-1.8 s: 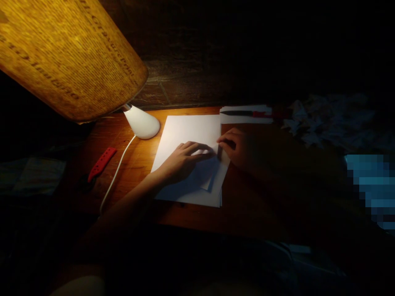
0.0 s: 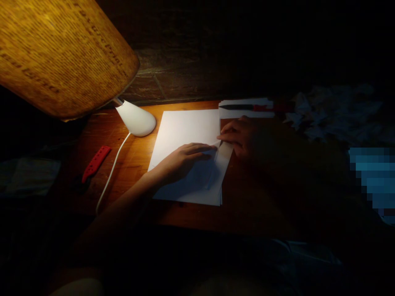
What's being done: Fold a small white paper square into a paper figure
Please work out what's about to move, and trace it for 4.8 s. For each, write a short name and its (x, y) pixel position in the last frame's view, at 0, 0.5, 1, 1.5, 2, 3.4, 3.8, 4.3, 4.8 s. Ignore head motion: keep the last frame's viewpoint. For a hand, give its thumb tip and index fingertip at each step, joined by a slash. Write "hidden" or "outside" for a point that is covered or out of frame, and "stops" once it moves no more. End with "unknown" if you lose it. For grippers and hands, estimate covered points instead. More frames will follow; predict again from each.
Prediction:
small folded white paper square: (212, 164) (212, 164) (213, 163) (211, 163) (208, 164) (201, 164) (206, 161) stops
left hand: (197, 158)/(214, 160) (197, 157)/(213, 160) (201, 159)/(218, 159) (199, 158)/(217, 155) (196, 158)/(210, 159) (190, 154)/(191, 155) (194, 166)/(203, 163) (195, 168)/(204, 162) (198, 170)/(205, 159)
right hand: (225, 138)/(215, 143) (224, 141)/(218, 147) (224, 139)/(219, 147) (220, 146)/(215, 148) (214, 153)/(218, 151) (213, 156)/(208, 147) (214, 156)/(210, 151) stops

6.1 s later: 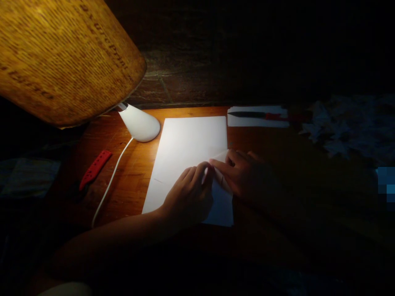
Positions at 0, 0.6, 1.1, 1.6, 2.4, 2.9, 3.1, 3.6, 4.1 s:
small folded white paper square: (217, 171) (218, 168) (217, 169) (218, 168) (221, 165) (217, 163) stops
left hand: (206, 186)/(212, 169) (206, 185)/(211, 169) (207, 186)/(210, 171) (207, 186)/(210, 170) (219, 186)/(217, 174) (232, 196)/(216, 174) (229, 193)/(215, 176) (224, 189)/(214, 173) (227, 192)/(213, 175)
right hand: (220, 168)/(209, 161) (223, 171)/(211, 159) (224, 170)/(214, 156) (225, 169)/(222, 152) (219, 168)/(222, 152) (217, 170)/(210, 151) (218, 168)/(215, 147) (223, 167)/(225, 144) (223, 165)/(222, 153)

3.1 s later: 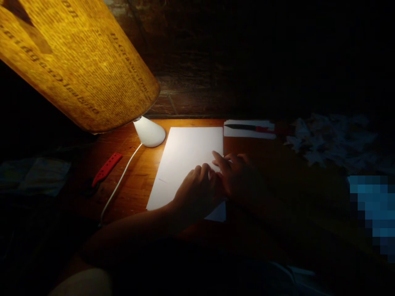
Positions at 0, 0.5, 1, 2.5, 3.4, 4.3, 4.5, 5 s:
small folded white paper square: (215, 167) (215, 166) (214, 166) (209, 166) (196, 179) (183, 178) (181, 177) (179, 177)
left hand: (223, 193)/(212, 178) (219, 190)/(211, 176) (222, 192)/(211, 177) (205, 168)/(206, 158) (206, 165)/(201, 166) (196, 164)/(189, 164) (193, 162)/(186, 163) (190, 161)/(181, 161)
right hand: (215, 171)/(212, 153) (219, 171)/(221, 151) (218, 169)/(219, 158) (216, 170)/(217, 164) (209, 165)/(211, 163) (195, 161)/(198, 164) (198, 160)/(200, 163) (202, 160)/(202, 161)

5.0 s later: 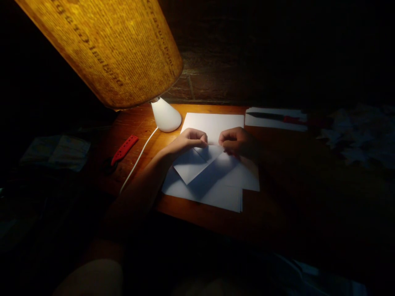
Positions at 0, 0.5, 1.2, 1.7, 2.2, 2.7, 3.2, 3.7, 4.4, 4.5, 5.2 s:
small folded white paper square: (196, 163) (195, 154) (209, 148) (213, 149) (220, 151) (222, 148) (219, 154) (213, 160) (217, 150) (219, 151) (223, 143)
left hand: (208, 147)/(199, 147) (199, 142)/(188, 143) (207, 141)/(200, 142) (217, 149)/(213, 132) (203, 138)/(204, 134) (201, 130)/(208, 135) (214, 140)/(209, 131) (214, 137)/(200, 144) (202, 124)/(191, 134) (201, 126)/(194, 133) (212, 147)/(201, 143)
right hand: (221, 147)/(222, 148) (223, 145)/(227, 146) (217, 137)/(224, 140) (210, 140)/(217, 141) (218, 148)/(218, 144) (218, 136)/(218, 137) (214, 143)/(220, 146) (212, 146)/(219, 150) (213, 133)/(229, 145) (214, 134)/(232, 145) (224, 131)/(229, 126)

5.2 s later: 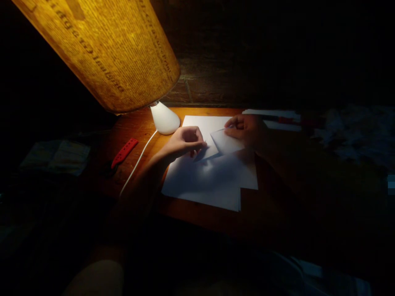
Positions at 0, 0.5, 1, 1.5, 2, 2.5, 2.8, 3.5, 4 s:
small folded white paper square: (220, 144) (220, 151) (216, 157) stops
left hand: (210, 148)/(199, 144) (211, 162)/(217, 157) (208, 163)/(213, 158) (208, 163)/(212, 155) (207, 163)/(212, 155) (209, 162)/(212, 155) (208, 162)/(213, 155) (207, 162)/(216, 152) (207, 163)/(215, 153)
right hand: (221, 132)/(226, 128) (222, 145)/(222, 138) (220, 159)/(215, 157) (220, 163)/(215, 163) (220, 161)/(215, 161) (220, 161)/(215, 162) (218, 163)/(215, 163) (223, 165)/(217, 160) (230, 171)/(216, 160)

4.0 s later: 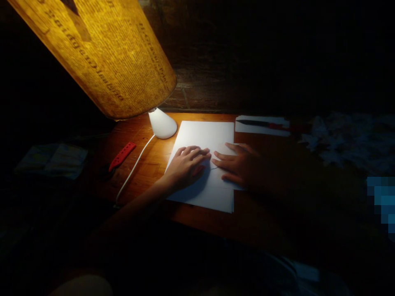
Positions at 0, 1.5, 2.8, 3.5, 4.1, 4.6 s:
small folded white paper square: (212, 160) (217, 159) (218, 158) (219, 158) (216, 158) (221, 159)
right hand: (224, 174)/(211, 163) (219, 183)/(215, 164) (215, 177)/(219, 159) (212, 173)/(227, 160) (219, 167)/(219, 157) (229, 149)/(231, 155)

